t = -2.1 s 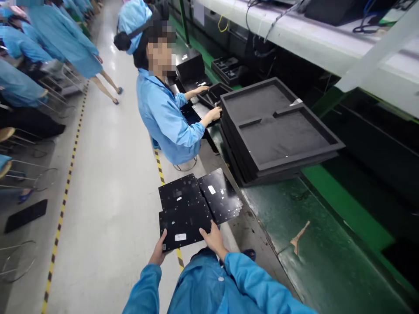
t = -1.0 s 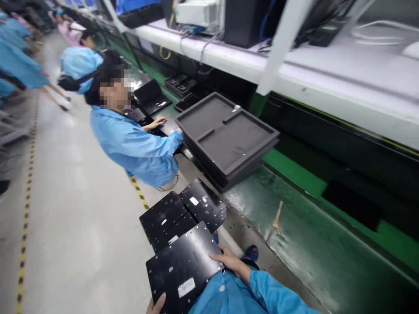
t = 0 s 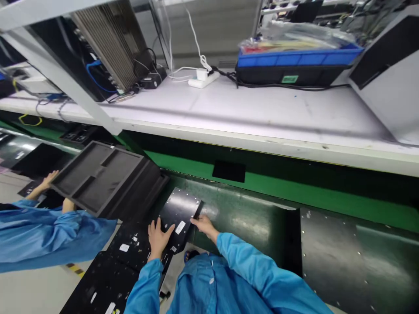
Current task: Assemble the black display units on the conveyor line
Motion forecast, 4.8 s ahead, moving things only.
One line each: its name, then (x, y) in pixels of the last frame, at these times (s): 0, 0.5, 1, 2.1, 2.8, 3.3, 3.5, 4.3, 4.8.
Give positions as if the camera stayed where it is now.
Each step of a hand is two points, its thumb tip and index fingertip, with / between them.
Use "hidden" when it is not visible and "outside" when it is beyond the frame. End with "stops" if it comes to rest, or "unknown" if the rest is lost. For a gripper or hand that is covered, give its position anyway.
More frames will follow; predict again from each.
black fixture cover plate: (177, 218) (217, 220) (215, 219) (208, 219) (208, 221) (213, 215) (189, 208) (180, 208) (180, 208)
black slotted fixture base: hidden hidden (217, 217) (220, 218) (223, 221) (232, 224) (235, 221) (230, 222) (233, 213)
glossy black display panel: (229, 171) (229, 171) (229, 171) (229, 171) (229, 171) (229, 171) (229, 171) (196, 164) (215, 169)
left hand: (170, 226)/(159, 219) (221, 234)/(217, 213) (216, 217)/(222, 219) (205, 217)/(208, 223) (202, 222)/(203, 229) (196, 208)/(199, 208) (173, 202)/(176, 204) (196, 168)/(181, 163) (207, 184)/(202, 182)
right hand: (191, 220)/(195, 221) (221, 219)/(223, 219) (216, 212)/(221, 207) (207, 211)/(216, 209) (209, 218)/(216, 214) (231, 218)/(231, 212) (246, 211)/(242, 209) (246, 230)/(248, 227) (234, 210)/(232, 211)

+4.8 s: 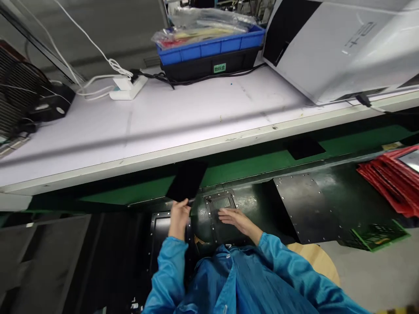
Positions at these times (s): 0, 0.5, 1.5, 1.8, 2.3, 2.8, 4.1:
black slotted fixture base: (224, 218) (240, 222) stops
glossy black display panel: (187, 181) (232, 221) (225, 219) (223, 218) (222, 222) stops
left hand: (186, 199)/(181, 200) (235, 245)/(227, 247) (220, 234)/(215, 238) (216, 236)/(212, 241) (218, 245)/(214, 247) (219, 246)/(216, 250) (216, 204)/(214, 205)
right hand: (223, 210)/(221, 211) (229, 210)/(232, 213) (225, 208)/(226, 206) (233, 218)/(235, 210) (243, 244)/(246, 234) (244, 247)/(246, 237) (229, 204)/(230, 199)

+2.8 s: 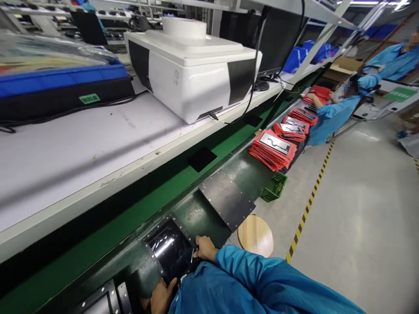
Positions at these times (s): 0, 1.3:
left hand: (173, 278)/(171, 286) (157, 234)/(156, 236)
right hand: (197, 259)/(197, 247) (172, 224)/(173, 218)

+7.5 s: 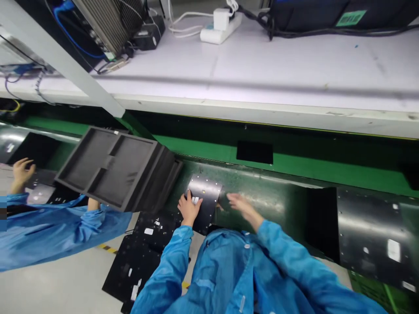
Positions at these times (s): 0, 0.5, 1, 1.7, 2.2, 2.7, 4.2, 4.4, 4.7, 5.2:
black fixture cover plate: (202, 203) (226, 210) (241, 211) (225, 208) (210, 200) (198, 197) stops
black slotted fixture base: hidden (232, 213) (248, 211) (247, 211) (258, 207) (256, 201) (254, 207) stops
glossy black display panel: (255, 152) (255, 152) (255, 152) (255, 152) (255, 152) (255, 152) (265, 204) (256, 206) (253, 206) (251, 204)
left hand: (199, 199)/(188, 191) (221, 195)/(219, 193) (245, 204)/(247, 203) (222, 201)/(224, 204) (194, 195)/(197, 199) (196, 178)/(195, 175) (253, 224)/(243, 223) (232, 216)/(228, 212) (234, 216)/(231, 213) (234, 216)/(230, 215)
right hand: (220, 198)/(222, 199) (226, 203)/(228, 201) (241, 200)/(246, 199) (236, 200)/(244, 201) (258, 200)/(256, 192) (268, 196)/(268, 196) (265, 198)/(266, 200) (256, 197)/(258, 199) (253, 196)/(255, 197) unknown

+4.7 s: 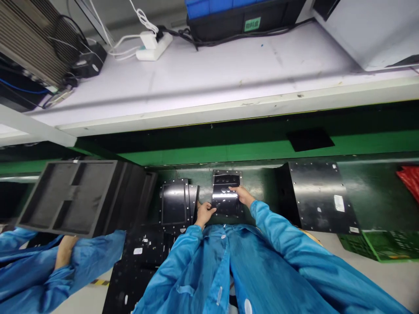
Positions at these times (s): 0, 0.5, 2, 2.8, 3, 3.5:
left hand: (215, 210)/(211, 208) (214, 210)/(211, 210) (220, 220)/(214, 216) (216, 201)/(212, 200) (216, 181)/(214, 180) (218, 181)/(215, 178)

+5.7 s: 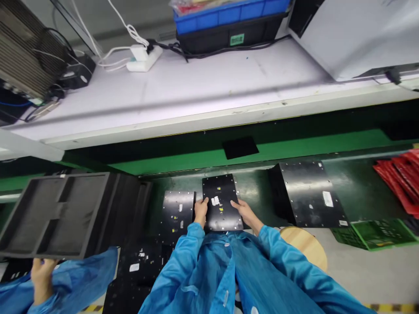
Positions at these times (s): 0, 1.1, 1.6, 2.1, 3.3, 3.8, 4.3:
black fixture cover plate: (221, 202) (243, 203) (310, 198) (307, 197) (316, 200) stops
black fixture cover plate: (177, 215) (177, 215) (177, 215) (177, 215) (210, 205) (192, 205) (170, 208)
black slotted fixture base: hidden hidden hidden hidden (212, 207) (202, 205) (215, 200)
left hand: (209, 199)/(208, 200) (232, 199)/(226, 199) (302, 202)/(296, 196) (288, 208)/(282, 196) unknown
right hand: (229, 201)/(228, 204) (263, 193)/(267, 196) (332, 190)/(333, 198) (337, 190)/(337, 193) (206, 202)/(208, 203) (189, 198)/(199, 194) (218, 188)/(215, 186)

